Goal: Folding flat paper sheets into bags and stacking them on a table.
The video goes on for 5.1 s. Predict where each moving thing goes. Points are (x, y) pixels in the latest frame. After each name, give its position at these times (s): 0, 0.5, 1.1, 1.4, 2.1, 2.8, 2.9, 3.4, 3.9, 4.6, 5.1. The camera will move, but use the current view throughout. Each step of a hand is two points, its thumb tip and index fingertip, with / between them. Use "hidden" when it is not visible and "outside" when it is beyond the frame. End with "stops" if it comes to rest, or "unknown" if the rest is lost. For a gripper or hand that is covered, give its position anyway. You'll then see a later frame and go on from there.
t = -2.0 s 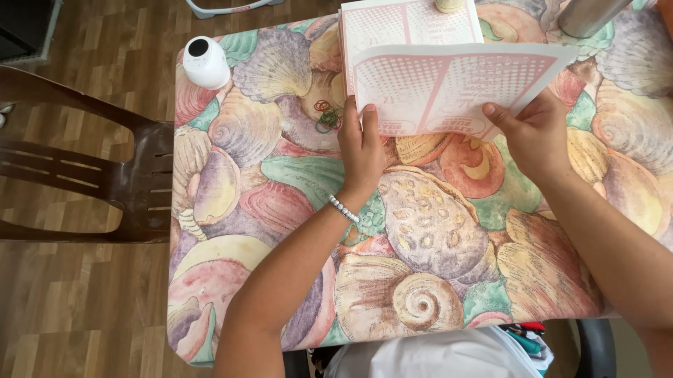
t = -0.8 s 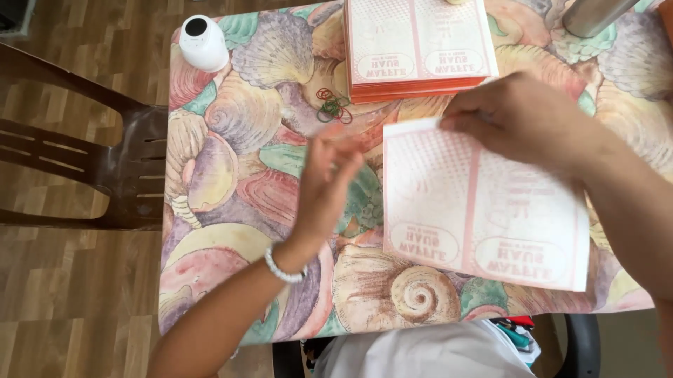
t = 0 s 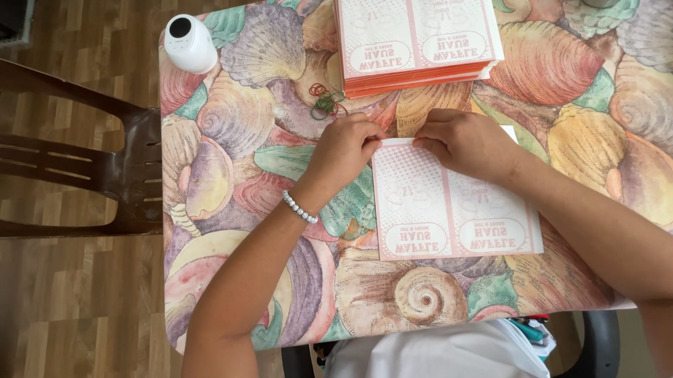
left hand: (377, 144)/(384, 139) (379, 144)/(383, 147) (378, 150)/(391, 150) (383, 153)/(387, 153) (385, 153)/(383, 161) (396, 177)/(404, 146) (400, 177)/(406, 144) (401, 163)/(427, 142) (411, 172)/(431, 142) (415, 166)/(447, 138) (434, 169)/(435, 153)
right hand: (419, 140)/(423, 142) (433, 139)/(435, 134) (434, 151)/(441, 151) (431, 154)/(440, 155) (431, 157)/(416, 149) (460, 147)/(463, 153) (462, 148)/(461, 151) (465, 151)/(461, 153) (481, 147)/(482, 148) (474, 149)/(477, 147) (499, 148)/(491, 146)

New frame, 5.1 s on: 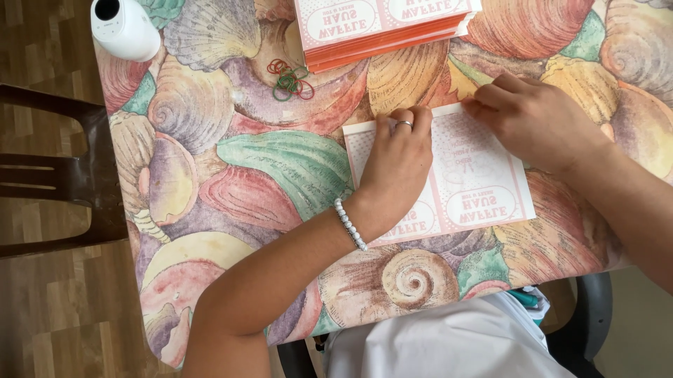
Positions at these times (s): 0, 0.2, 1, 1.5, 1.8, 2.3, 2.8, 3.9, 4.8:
white and orange Waffle Haus paper sheet: (435, 171) (435, 171) (433, 171) (434, 171) (435, 168) (434, 169) (431, 167) (464, 101) (414, 186)
left hand: (415, 141)/(415, 123) (414, 135)/(417, 135) (417, 134)/(444, 105) (419, 134)/(445, 106) (421, 131)/(448, 104) (370, 145)/(391, 116) (446, 144)/(435, 100) (404, 98)/(408, 73) (350, 156)/(341, 140)
right hand: (485, 110)/(476, 109) (483, 108)/(482, 114) (485, 99)/(499, 115) (485, 105)/(506, 118) (475, 108)/(461, 110) (437, 121)/(439, 124) (498, 96)/(484, 96) (469, 30)/outside (345, 122)/(342, 113)

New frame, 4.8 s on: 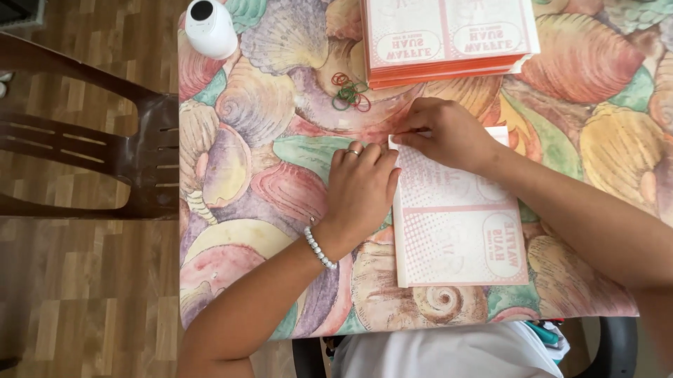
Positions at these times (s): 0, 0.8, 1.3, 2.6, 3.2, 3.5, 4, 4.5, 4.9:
left hand: (400, 172)/(394, 156) (399, 171)/(389, 148) (400, 173)/(394, 147) (395, 175)/(390, 147) (396, 170)/(423, 136) (401, 168)/(421, 142) (408, 169)/(432, 145) (414, 168)/(442, 142) (427, 168)/(438, 143)
right hand: (398, 141)/(396, 132) (400, 142)/(399, 134) (414, 153)/(415, 152) (423, 154)/(426, 157) (477, 153)/(461, 149) (486, 157)/(460, 147) (479, 155)/(457, 148) (491, 151)/(496, 156) (500, 151)/(473, 147)

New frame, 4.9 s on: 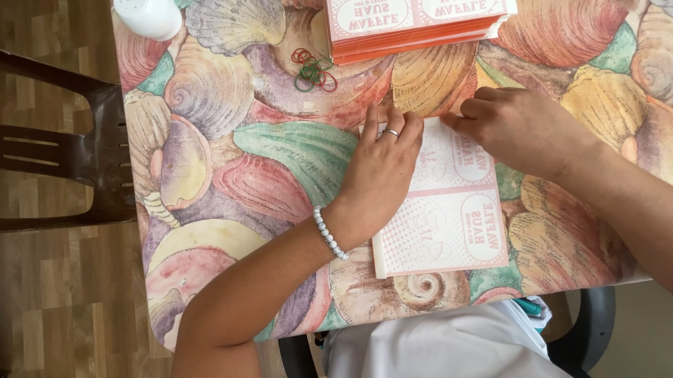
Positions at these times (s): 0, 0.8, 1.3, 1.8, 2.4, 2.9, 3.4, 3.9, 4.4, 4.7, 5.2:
white and orange Waffle Haus paper sheet: (434, 192) (433, 190) (439, 177) (480, 106) (470, 133) (452, 132) (498, 149) (500, 149) (457, 204) (440, 205) (459, 214)
left hand: (402, 148)/(412, 119) (387, 139)/(413, 120) (398, 129)/(388, 121) (403, 123)/(409, 109) (380, 95)/(382, 78) (403, 106)/(404, 66) (444, 156)/(440, 115) (436, 149)/(444, 131) (441, 181)/(453, 170) (418, 175)/(416, 165) (436, 186)/(426, 183)
right hand: (478, 124)/(450, 122) (480, 122)/(475, 132) (501, 139)/(497, 58) (524, 86)/(536, 42) (540, 104)/(529, 102) (528, 152)/(537, 19) (504, 143)/(534, 79) (507, 155)/(562, 71) (469, 240)/(486, 208) (475, 250)/(481, 212) (509, 234)/(513, 208)

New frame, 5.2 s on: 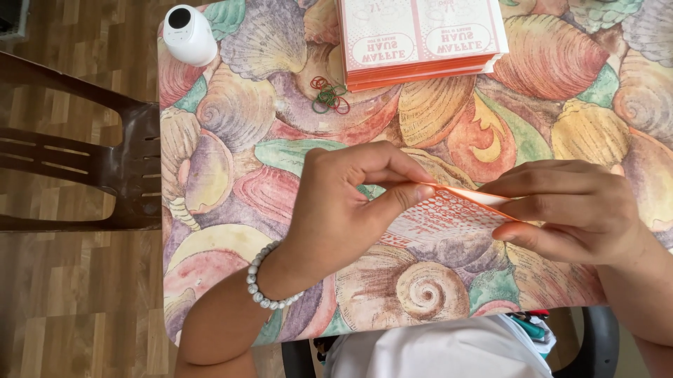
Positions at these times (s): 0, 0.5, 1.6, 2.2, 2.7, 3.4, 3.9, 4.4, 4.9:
white and orange Waffle Haus paper sheet: (452, 215) (469, 187) (451, 187) (446, 198) (466, 199) (470, 185) (486, 218) (445, 164) (470, 164)
left hand: (432, 187)/(423, 185) (434, 177)/(428, 168) (421, 162)/(427, 155) (420, 177)/(430, 173) (420, 174)/(423, 170) (419, 168)/(422, 169) (433, 169)/(428, 172) (391, 139)/(394, 137) (401, 146)/(397, 129)
right hand: (497, 236)/(501, 214) (511, 177)/(517, 161) (487, 200)/(520, 187) (474, 242)/(482, 210) (511, 206)/(534, 178) (530, 176)/(530, 168) (537, 144)/(542, 131) (396, 174)/(414, 160) (436, 194)/(436, 190)

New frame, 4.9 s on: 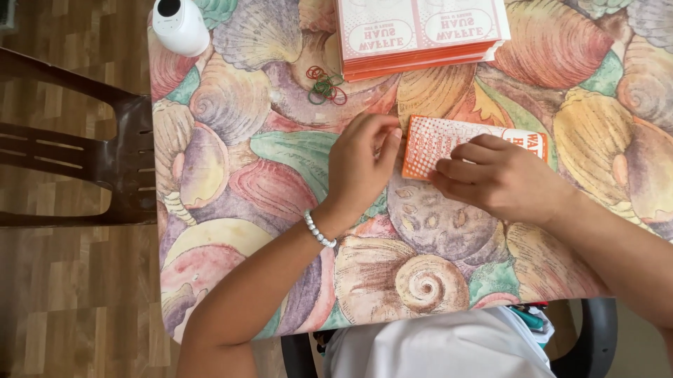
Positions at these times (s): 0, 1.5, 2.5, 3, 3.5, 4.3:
left hand: (402, 134)/(398, 116) (423, 175)/(437, 134) (422, 177)/(433, 136) (424, 177)/(437, 132) (424, 181)/(435, 134) (423, 122)/(416, 113)
right hand: (437, 184)/(438, 180) (504, 197)/(495, 184) (508, 126)/(502, 147) (490, 199)/(486, 190) (491, 168)/(473, 145) (500, 141)/(488, 133)

